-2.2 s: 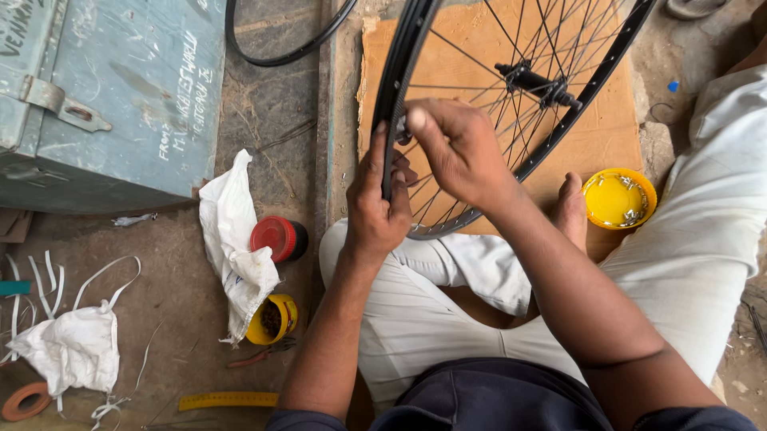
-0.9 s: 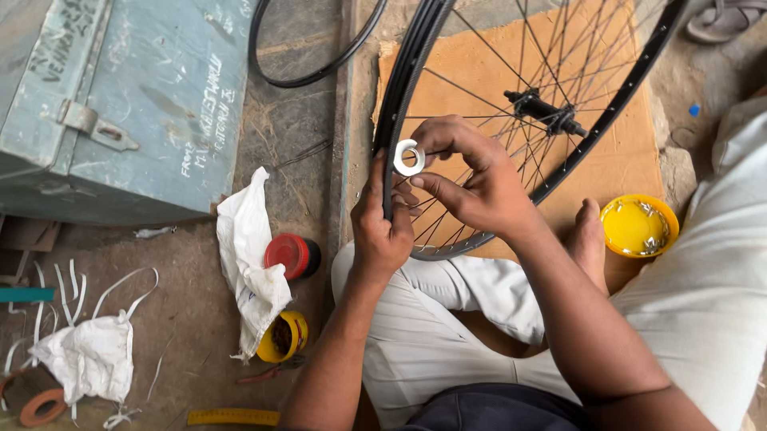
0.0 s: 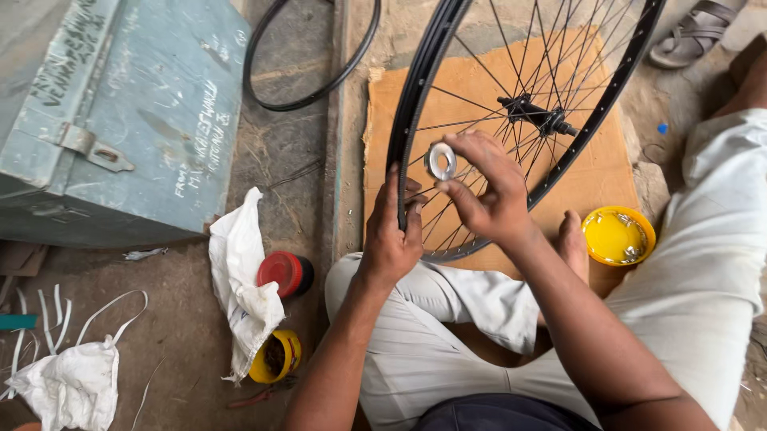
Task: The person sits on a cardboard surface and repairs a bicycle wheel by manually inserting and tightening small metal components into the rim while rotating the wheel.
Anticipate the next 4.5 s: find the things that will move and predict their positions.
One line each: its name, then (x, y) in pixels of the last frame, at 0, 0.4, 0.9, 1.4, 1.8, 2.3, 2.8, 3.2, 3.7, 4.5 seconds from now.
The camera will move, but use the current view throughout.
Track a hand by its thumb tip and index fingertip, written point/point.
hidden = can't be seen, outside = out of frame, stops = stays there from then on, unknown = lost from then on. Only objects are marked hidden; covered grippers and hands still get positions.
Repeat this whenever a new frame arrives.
black spoked bicycle wheel: (531, 115) (532, 129) (526, 123) (533, 123) (539, 120) (549, 130) (552, 133) (556, 135) (537, 123) (535, 118)
round silver spoke wrench: (441, 160) (408, 157) (401, 148) (412, 159) (409, 158) (419, 158) (426, 159) (430, 154) (419, 157) (419, 161)
left hand: (419, 201)/(398, 151) (393, 192)/(376, 143) (390, 191)/(373, 143) (393, 197)/(384, 155) (390, 196)/(382, 148) (394, 192)/(394, 153) (401, 195)/(395, 149) (405, 197)/(399, 157) (414, 200)/(395, 158) (402, 199)/(390, 158)
right hand: (436, 180)/(448, 139) (405, 172)/(410, 128) (407, 173)/(407, 147) (409, 170)/(407, 142) (410, 183)/(406, 138) (418, 159)/(414, 135) (430, 183)/(439, 152) (423, 175)/(435, 154) (428, 157)/(418, 154) (419, 173)/(415, 142)

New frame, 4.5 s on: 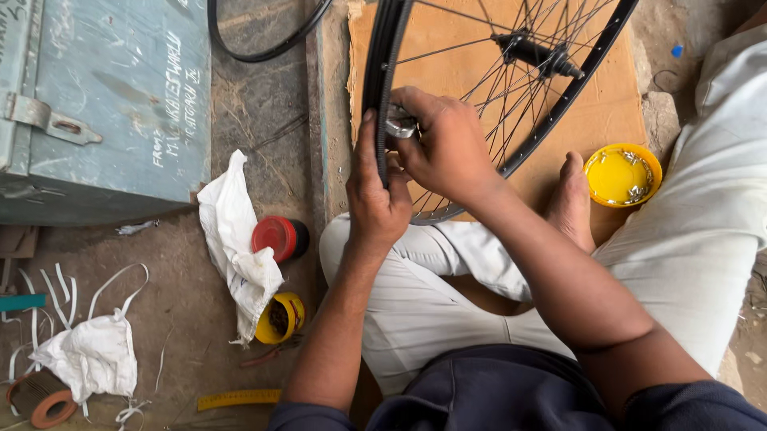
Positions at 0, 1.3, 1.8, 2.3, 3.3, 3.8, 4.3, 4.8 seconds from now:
black spoked bicycle wheel: (525, 62) (536, 61) (517, 68) (509, 72) (531, 63) (540, 71) (549, 73) (521, 64)
round silver spoke wrench: (400, 123) (406, 124) (408, 92) (380, 118) (393, 122) (393, 125) (399, 136) (418, 116)
left hand: (387, 166)/(367, 123) (390, 166)/(370, 122) (412, 159)/(367, 118) (387, 160)/(349, 117) (388, 159)/(360, 119) (382, 164)/(357, 122) (387, 168)/(369, 130) (386, 173)/(363, 133)
right hand: (402, 137)/(394, 102) (402, 157)/(404, 102) (407, 121)/(420, 99) (385, 126)/(377, 104) (395, 134)/(395, 88) (398, 154)/(396, 111) (401, 139)/(396, 114) (424, 131)/(416, 108)

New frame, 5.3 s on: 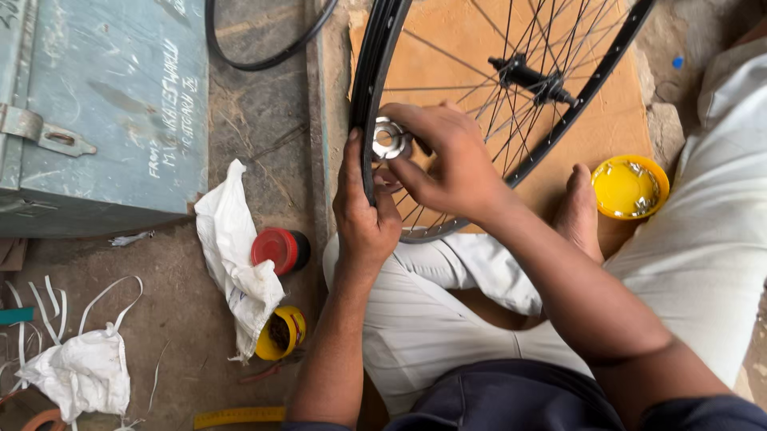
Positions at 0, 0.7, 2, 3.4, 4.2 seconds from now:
black spoked bicycle wheel: (521, 83) (516, 85) (522, 81) (571, 170) (587, 180)
left hand: (378, 180)/(354, 133) (380, 177)/(359, 126) (379, 177)/(356, 132) (673, 255)/(644, 268) (640, 281)/(637, 285)
right hand: (396, 162)/(387, 119) (398, 155)/(405, 116) (387, 152)/(386, 116) (702, 207)/(739, 191) (717, 207)/(752, 192)

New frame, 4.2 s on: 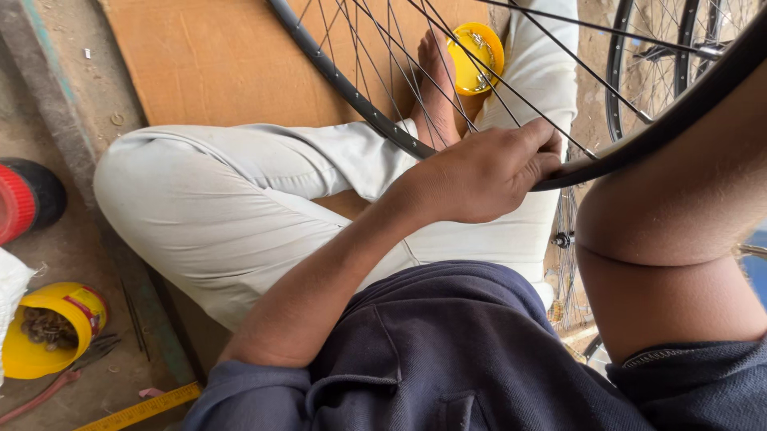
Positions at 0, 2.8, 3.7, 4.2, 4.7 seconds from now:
black spoked bicycle wheel: (515, 42) (509, 63) (518, 98) stops
left hand: (567, 159)/(545, 164) (540, 182)/(532, 171) (537, 173)/(515, 171) (538, 172)/(515, 174) (538, 172)/(515, 178)
right hand: (706, 48)/(736, 27) (709, 107)/(715, 92) (678, 153)/(679, 140) unknown

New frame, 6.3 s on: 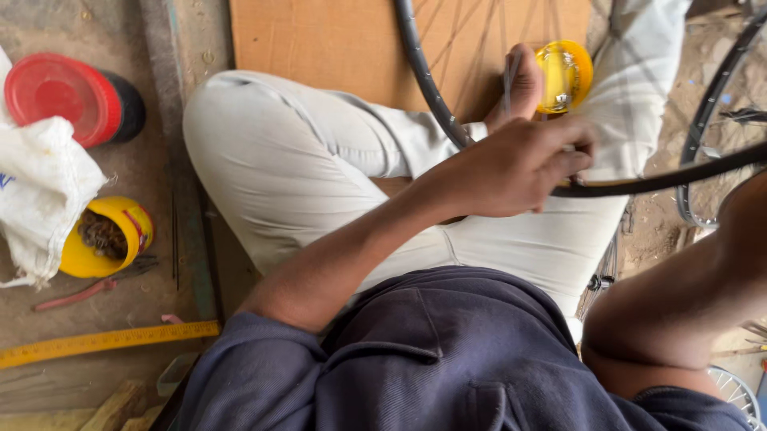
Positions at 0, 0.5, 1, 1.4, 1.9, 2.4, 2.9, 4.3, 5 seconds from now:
black spoked bicycle wheel: (587, 54) (574, 54) (590, 21) outside outside outside (598, 22) (551, 104) (556, 103)
round silver spoke wrench: hidden hidden hidden outside (642, 158) (673, 183) (720, 193) hidden hidden
left hand: (579, 167)/(578, 162) (613, 201)/(594, 198) (599, 204)/(568, 200) (557, 194)/(560, 187) (546, 196)/(563, 179) (573, 193)/(575, 181) (588, 186)/(569, 184) (575, 187)/(546, 186) (572, 186)/(549, 183)

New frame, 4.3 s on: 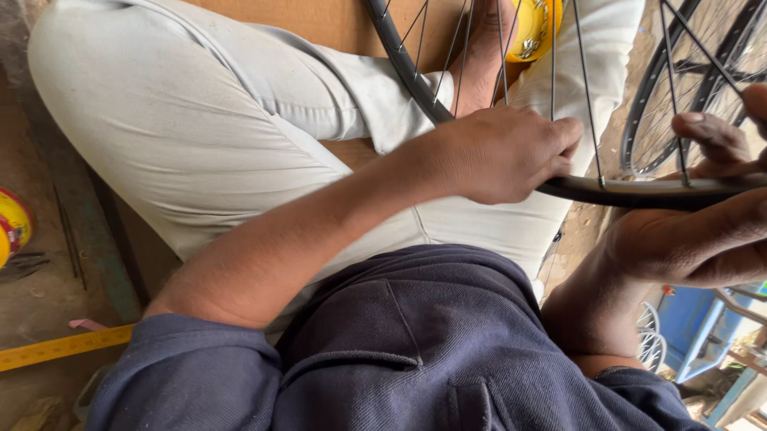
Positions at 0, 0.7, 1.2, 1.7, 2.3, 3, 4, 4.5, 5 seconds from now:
black spoked bicycle wheel: (575, 66) (584, 65) (583, 57) (596, 35) (587, 20) (580, 36) (576, 55) (573, 57) (571, 63)
left hand: (583, 166)/(544, 163) (582, 166)/(550, 159) (582, 138)/(564, 140) (531, 117)/(537, 123) (600, 160)/(558, 161) (596, 165)/(559, 164) (550, 156)/(519, 153) (557, 154)/(528, 141) (553, 141)/(546, 135)
right hand: outside outside outside outside outside outside/(747, 117) outside/(718, 133) (765, 177)/(698, 137) (692, 177)/(687, 142)

